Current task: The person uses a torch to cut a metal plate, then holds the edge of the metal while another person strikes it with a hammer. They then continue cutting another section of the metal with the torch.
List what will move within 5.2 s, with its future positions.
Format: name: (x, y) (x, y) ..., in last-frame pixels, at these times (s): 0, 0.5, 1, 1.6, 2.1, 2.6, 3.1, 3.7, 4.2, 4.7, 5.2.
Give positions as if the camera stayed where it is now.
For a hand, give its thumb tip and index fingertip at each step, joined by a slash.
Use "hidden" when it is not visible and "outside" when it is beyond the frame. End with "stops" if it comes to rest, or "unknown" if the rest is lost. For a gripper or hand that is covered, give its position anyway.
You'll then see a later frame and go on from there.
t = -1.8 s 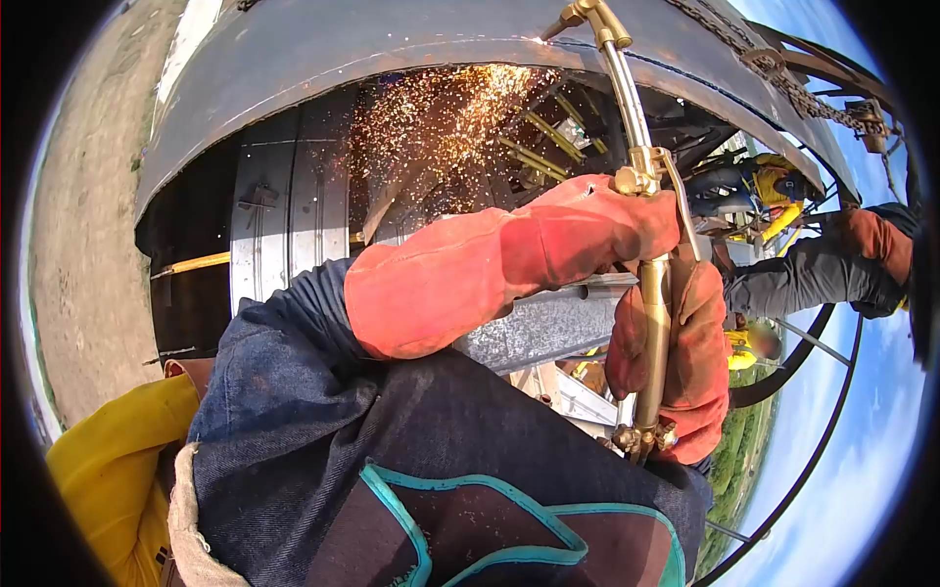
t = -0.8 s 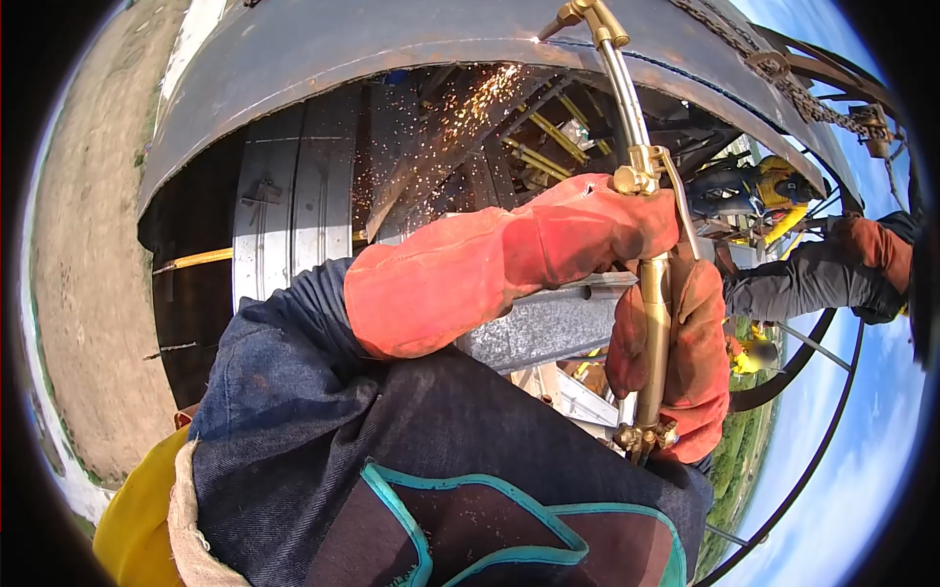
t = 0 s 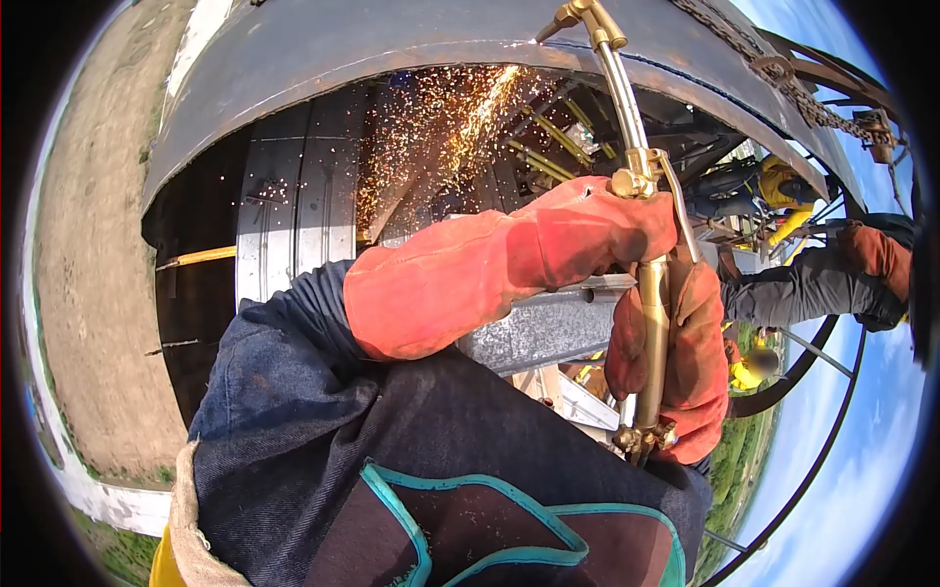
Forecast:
brass cutting torch: (645, 200) (644, 200) (665, 213) (690, 230) (679, 225) (628, 194) (614, 192) (610, 190) (612, 196) stops
left hand: (672, 217)/(671, 234) (680, 227)/(671, 243) (688, 238)/(665, 246) (696, 235)/(671, 229) (698, 232)/(677, 227) (633, 262)/(637, 251) (632, 202)/(633, 221) (648, 207)/(636, 238) (635, 234)/(643, 234) (633, 223)/(633, 241) (632, 227)/(636, 238)
right hand: (713, 269)/(640, 253) (718, 269)/(643, 247) (729, 304)/(628, 248) (741, 348)/(640, 266) (724, 338)/(627, 269) (710, 282)/(606, 241) (655, 275)/(590, 260) (642, 281)/(601, 242) (690, 276)/(619, 283) (634, 292)/(592, 260) (673, 266)/(597, 266)

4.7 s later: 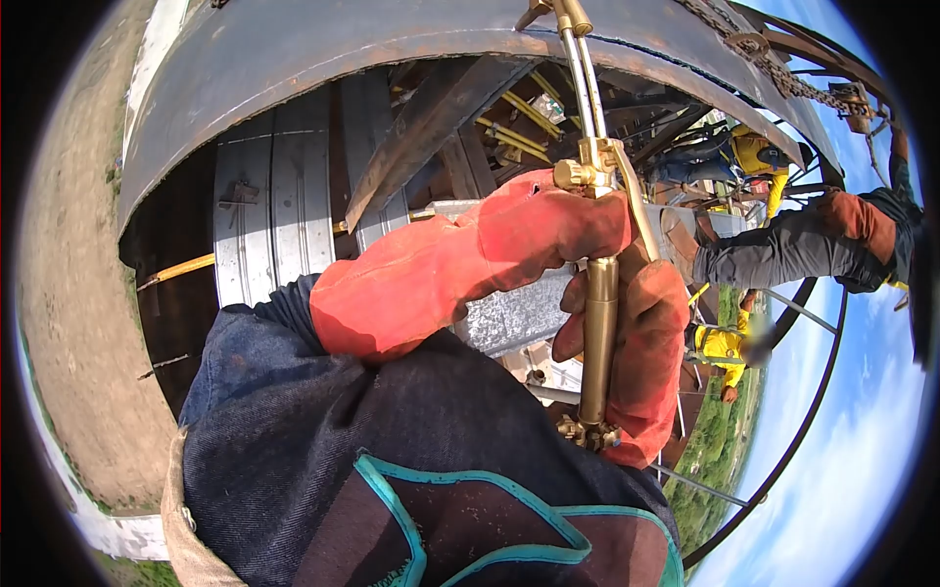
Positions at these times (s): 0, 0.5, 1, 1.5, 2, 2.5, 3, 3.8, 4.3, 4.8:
left hand: (621, 215)/(621, 230) (622, 218)/(623, 226) (632, 226)/(635, 233) (632, 228)/(633, 234) (633, 230)/(636, 229) (636, 223)/(638, 223) (623, 221)/(628, 220) (620, 218)/(624, 223) (614, 222)/(616, 222) (606, 234)/(612, 240)
right hand: (628, 282)/(583, 251) (662, 255)/(588, 257) (663, 254)/(588, 255) (665, 258)/(590, 264) (675, 266)/(598, 266) (688, 278)/(608, 285) (658, 267)/(594, 266) (661, 257)/(589, 257) (651, 263)/(583, 259) (657, 266)/(582, 262)

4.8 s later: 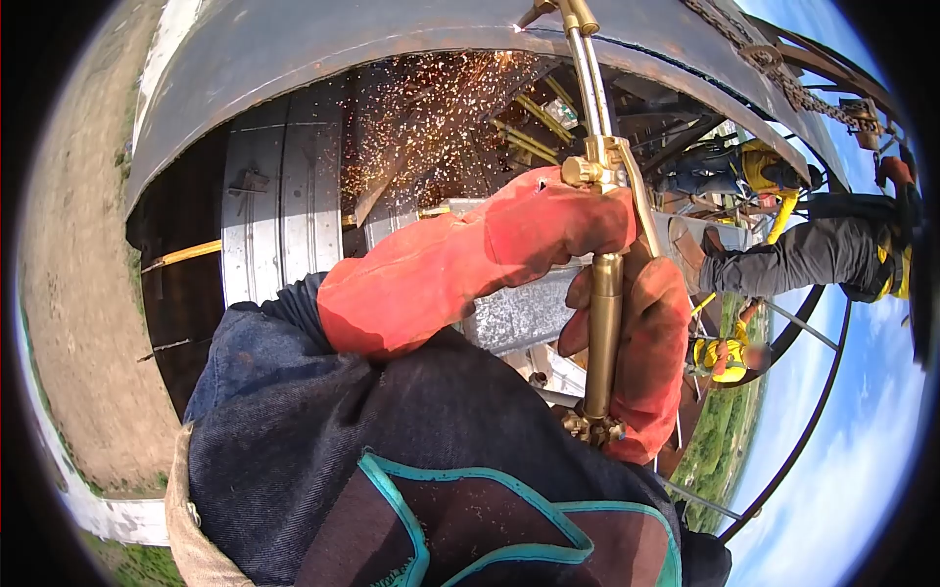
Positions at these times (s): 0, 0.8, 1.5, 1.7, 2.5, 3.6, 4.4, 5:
brass cutting torch: (608, 186) (592, 189) (605, 216) (621, 220) (653, 276) (572, 207) (579, 219) (582, 215)
left hand: (621, 230)/(626, 236) (627, 226)/(625, 228) (619, 245)/(612, 236) (639, 278)/(632, 259) (361, 33)/(360, 7) (324, 35)/(318, 20) (340, 21)/(328, 9) (340, 20)/(329, 9)
right hand: (670, 262)/(596, 257) (630, 284)/(584, 267) (607, 321)/(584, 299) (614, 329)/(589, 315) (695, 296)/(635, 254) (602, 232)/(552, 209) (608, 243)/(560, 213) (603, 230)/(571, 206)

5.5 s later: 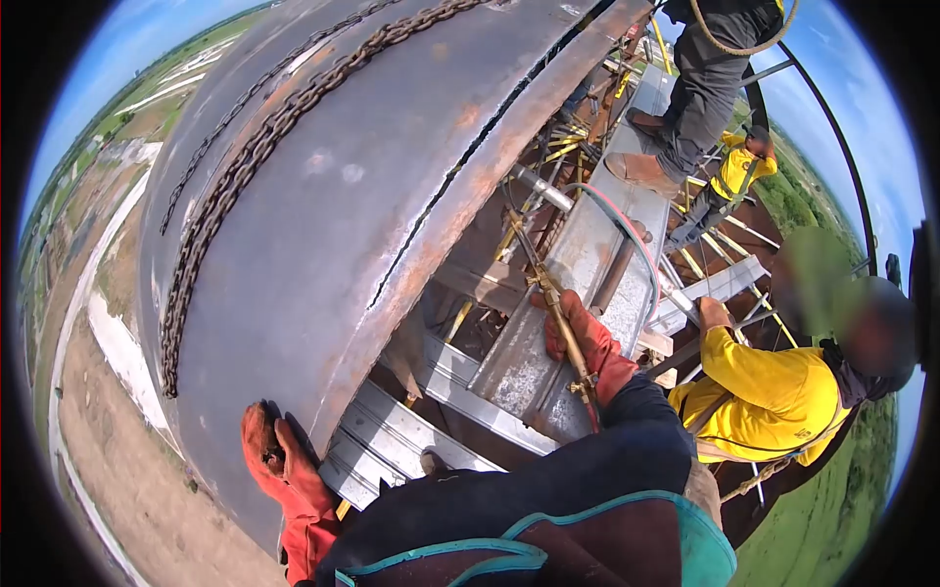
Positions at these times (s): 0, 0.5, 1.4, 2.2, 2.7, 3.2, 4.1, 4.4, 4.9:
brass cutting torch: (546, 286) (543, 295) (564, 360) (503, 484) (496, 498) (498, 487) (500, 496) (505, 499) (527, 476)
left hand: (276, 423)/(259, 409) (279, 428)/(265, 412) (282, 428)/(268, 414) (425, 502)/(436, 468) (502, 456)/(471, 457) (488, 416)/(475, 440) (491, 425)/(468, 455) (493, 425)/(469, 456) (497, 451)/(495, 424)
right hand: (562, 276)/(531, 279) (551, 279)/(526, 282) (573, 373)/(547, 367) (536, 535)/(501, 503) (510, 554)/(495, 481) (509, 542)/(505, 476) (516, 553)/(493, 497) (530, 555)/(500, 502) (562, 536)/(522, 484)

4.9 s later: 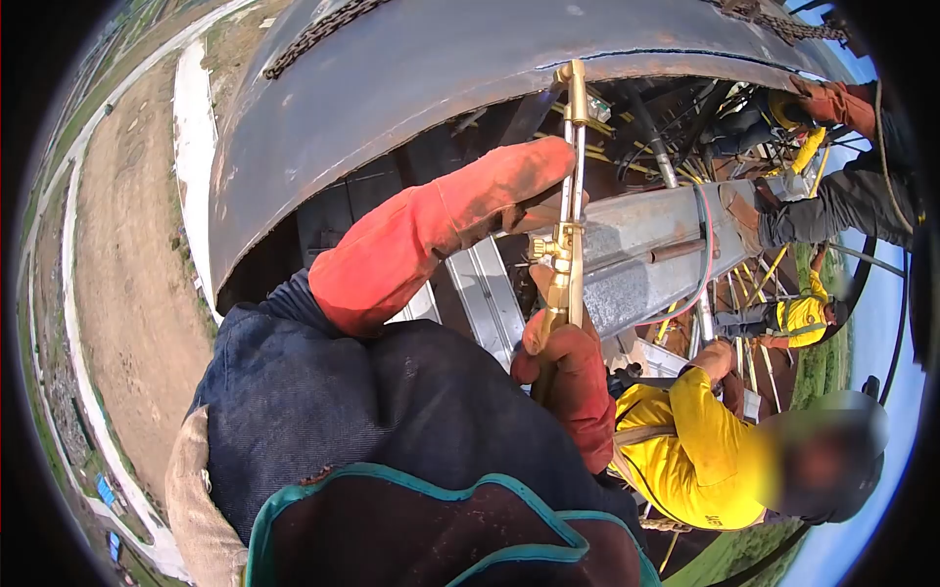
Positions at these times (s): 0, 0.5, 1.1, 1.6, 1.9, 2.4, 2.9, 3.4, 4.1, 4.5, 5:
left hand: (576, 180)/(572, 186) (537, 317)/(538, 330) (581, 288)/(585, 290) (576, 273)/(582, 282) (573, 287)/(575, 296) (574, 281)/(581, 292) (575, 280)/(580, 287) (573, 277)/(583, 288) (575, 276)/(584, 286) (581, 277)/(587, 286) (572, 283)/(583, 288)
right hand: (551, 337)/(539, 279) (547, 341)/(534, 275) (565, 334)/(542, 296) (557, 328)/(538, 289) stops

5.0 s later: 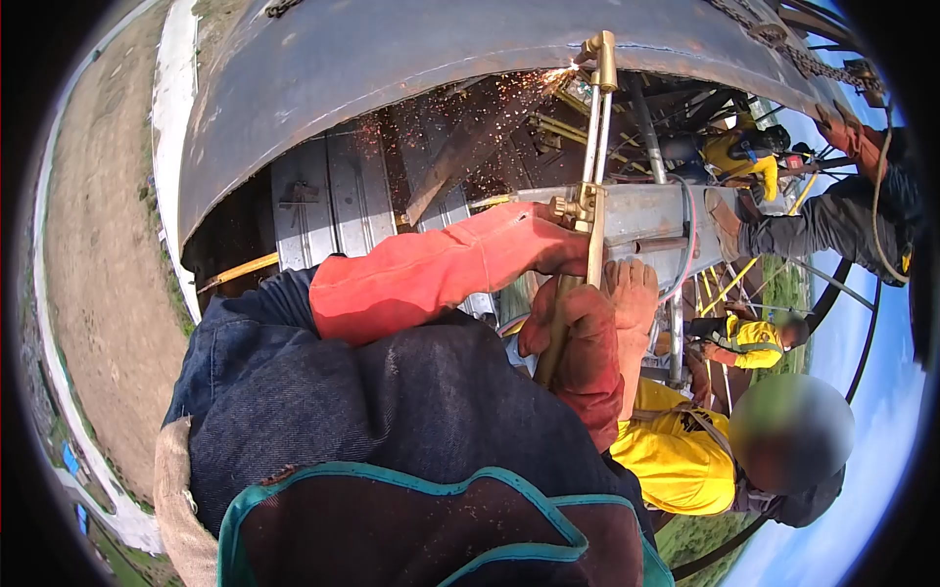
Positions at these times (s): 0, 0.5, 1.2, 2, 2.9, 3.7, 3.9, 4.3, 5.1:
brass cutting torch: (589, 210) (592, 208) (591, 200) (592, 187) (604, 218) (552, 209) (481, 212) (349, 176) (380, 123)
left hand: (581, 259)/(590, 266) (592, 251)/(593, 266) (596, 229)/(599, 252) (598, 222)/(599, 244) (552, 240)/(565, 252) (503, 212)/(512, 194) (466, 125)/(475, 143) (304, 94)/(392, 127) (369, 39)/(431, 88)
right hand: (570, 296)/(547, 256) (575, 295)/(552, 256) (576, 284)/(555, 254) (577, 271)/(555, 236) (576, 293)/(574, 239) (552, 330)/(543, 253) (495, 345)/(489, 247) (359, 318)/(373, 211) (355, 273)/(416, 158)

